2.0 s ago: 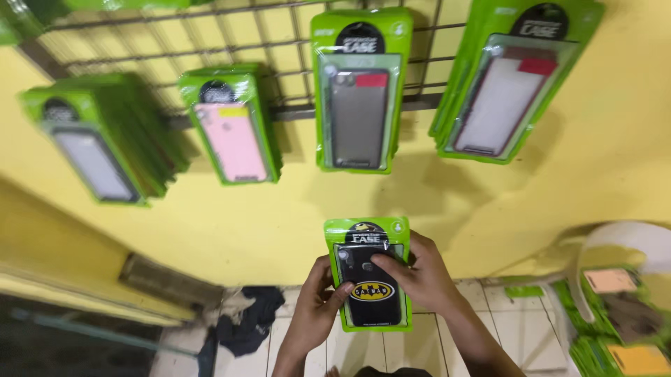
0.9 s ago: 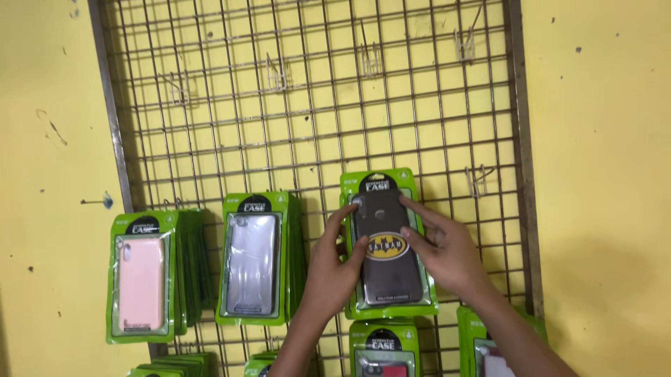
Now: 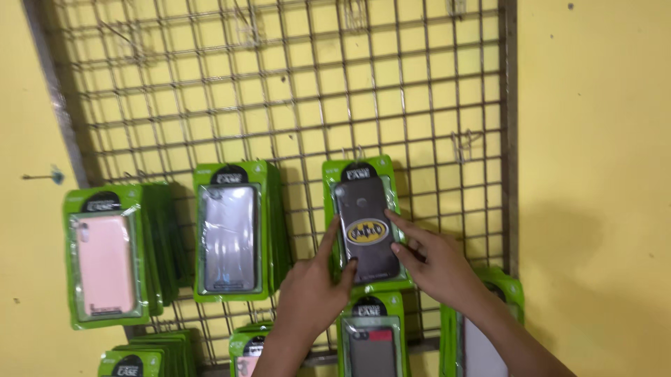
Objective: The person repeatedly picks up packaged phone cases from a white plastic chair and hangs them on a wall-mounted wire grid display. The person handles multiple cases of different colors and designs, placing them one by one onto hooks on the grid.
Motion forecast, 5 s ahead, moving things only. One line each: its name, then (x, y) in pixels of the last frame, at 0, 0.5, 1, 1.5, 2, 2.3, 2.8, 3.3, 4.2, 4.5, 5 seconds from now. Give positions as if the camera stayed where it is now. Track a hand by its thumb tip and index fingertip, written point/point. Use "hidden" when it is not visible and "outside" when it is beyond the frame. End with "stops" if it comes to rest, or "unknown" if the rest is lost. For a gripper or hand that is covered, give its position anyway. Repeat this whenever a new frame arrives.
black Batman phone case in green package: (365, 225) (343, 227) hidden hidden hidden hidden hidden hidden hidden hidden hidden
left hand: (356, 266)/(336, 210) outside outside outside outside outside outside outside outside outside outside
right hand: (395, 251)/(388, 209) outside outside outside outside outside outside outside outside outside outside

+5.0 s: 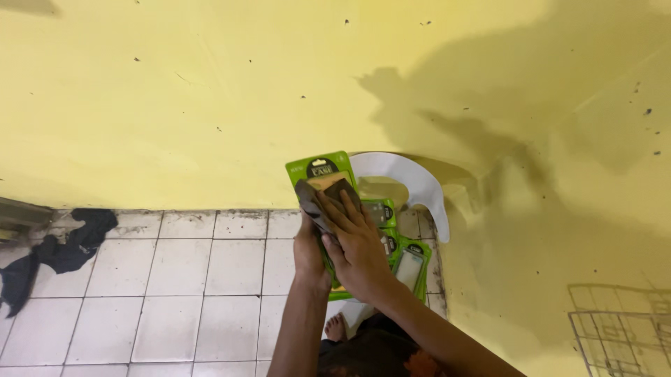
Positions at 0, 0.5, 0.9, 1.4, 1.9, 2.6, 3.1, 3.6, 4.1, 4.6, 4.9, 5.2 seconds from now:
pink ribbed phone case in green package: (335, 220) (330, 191) (376, 247) (352, 263) (318, 240) (349, 258) (351, 304) (365, 334) (307, 355) (193, 314) (88, 304) outside
gray-brown cleaning cloth: (326, 203) (398, 246) (368, 211) (327, 203) (317, 257) (355, 271) (391, 246) (383, 250) (361, 260) stops
left hand: (303, 213)/(326, 196) (295, 183)/(310, 163) (357, 234)/(365, 211) (325, 245)/(350, 228) (285, 232)/(316, 213) (330, 249)/(356, 232) (331, 282)/(352, 267) (341, 318)/(365, 302) outside/(280, 354) (140, 375)/(122, 355) outside outside
right hand: (325, 238)/(317, 202) (423, 237)/(397, 228) (376, 250)/(376, 222) (332, 229)/(323, 201) (322, 291)/(304, 264) (368, 293)/(352, 271) (388, 251)/(389, 238) (380, 267)/(378, 246) (298, 362)/(294, 356) (148, 315)/(141, 318) (14, 330)/(16, 316) outside

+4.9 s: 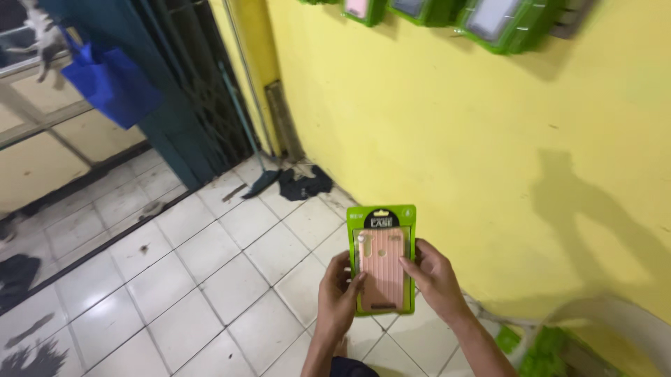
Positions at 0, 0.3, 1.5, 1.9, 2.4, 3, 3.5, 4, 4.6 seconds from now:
pink ribbed phone case in green package: (382, 261) (339, 194) outside outside outside hidden hidden hidden hidden
left hand: (365, 272)/(357, 251) (321, 205)/(316, 189) outside outside outside (417, 130)/(431, 124) (454, 298)/(466, 300) outside outside
right hand: (401, 256)/(397, 246) (357, 192)/(356, 187) outside outside outside (470, 207)/(484, 200) outside outside outside

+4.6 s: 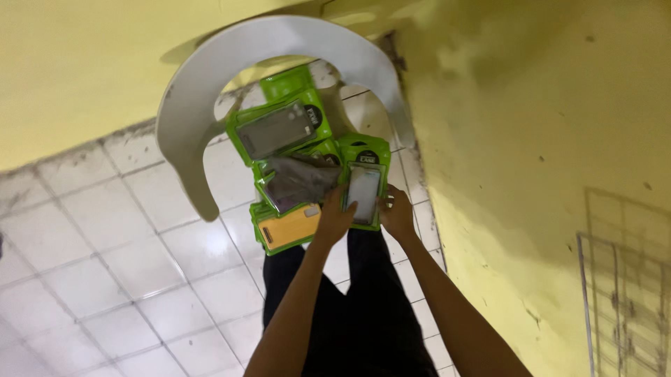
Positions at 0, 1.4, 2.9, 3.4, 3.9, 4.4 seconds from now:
clear phone case with blue label in green package: (364, 188) (244, 264) (111, 279) (140, 362) (162, 368) (147, 358)
gray-brown cleaning cloth: (300, 179) (250, 211) (241, 224) (172, 257) (79, 338) (124, 353)
left hand: (357, 201)/(344, 181) (217, 271)/(223, 244) (7, 331)/(20, 277) outside/(83, 352) outside/(97, 364) outside/(91, 351)
right hand: (378, 195)/(386, 181) (254, 259)/(258, 237) (238, 270)/(241, 260) (156, 347)/(160, 305) outside outside

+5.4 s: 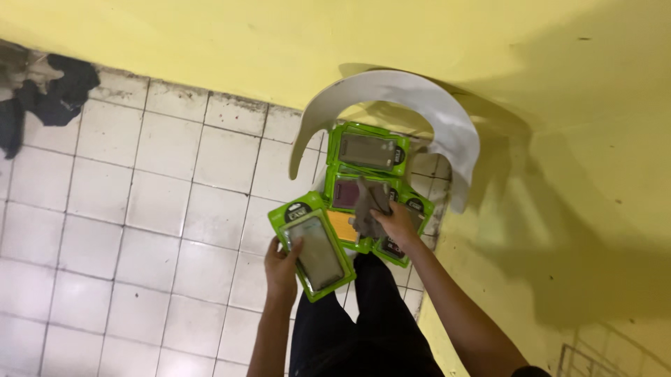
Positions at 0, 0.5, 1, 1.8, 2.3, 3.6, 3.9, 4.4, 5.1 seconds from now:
clear phone case with blue label in green package: (312, 248) (320, 240) (241, 297) outside outside hidden hidden hidden hidden
gray-brown cleaning cloth: (370, 207) (358, 187) (373, 189) stops
left hand: (299, 241)/(290, 233) (309, 238)/(299, 227) (219, 296)/(214, 274) outside outside unknown
right hand: (370, 211)/(373, 210) (371, 199)/(378, 183) (256, 281)/(254, 269) outside outside unknown

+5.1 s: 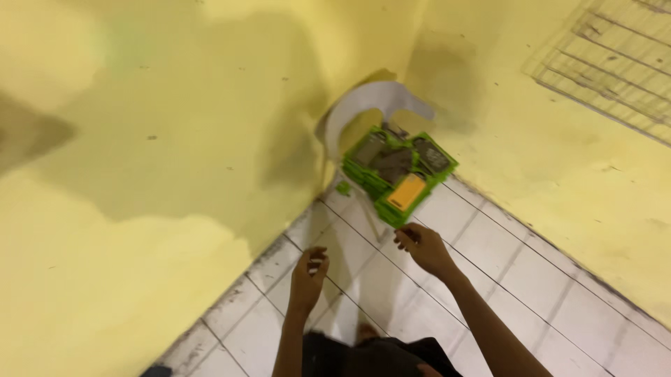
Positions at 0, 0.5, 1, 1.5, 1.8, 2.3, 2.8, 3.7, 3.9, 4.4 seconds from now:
orange phone case in green package: (407, 193) (407, 193) (407, 193) (407, 193) (407, 193) (407, 193) (411, 178) (457, 175) (462, 179) (462, 179)
gray-brown cleaning cloth: (391, 164) (391, 164) (391, 164) (391, 164) (391, 164) (399, 140) (429, 110) (467, 154) (468, 133) (464, 164)
left hand: (326, 261)/(324, 251) (396, 193)/(392, 186) (417, 154)/(400, 140) (407, 159)/(401, 149) (411, 157)/(406, 151) (432, 169)/(418, 155) (426, 166)/(418, 153) (475, 170)/(461, 159) (479, 177)/(470, 158) (471, 178)/(462, 159)
right hand: (398, 234)/(396, 232) (440, 174)/(438, 178) (439, 141)/(438, 142) (440, 141)/(439, 144) (434, 142)/(424, 130) (410, 144)/(405, 134) (434, 114)/(428, 118) (478, 147)/(452, 148) (490, 135)/(467, 135) (483, 157)/(465, 159)

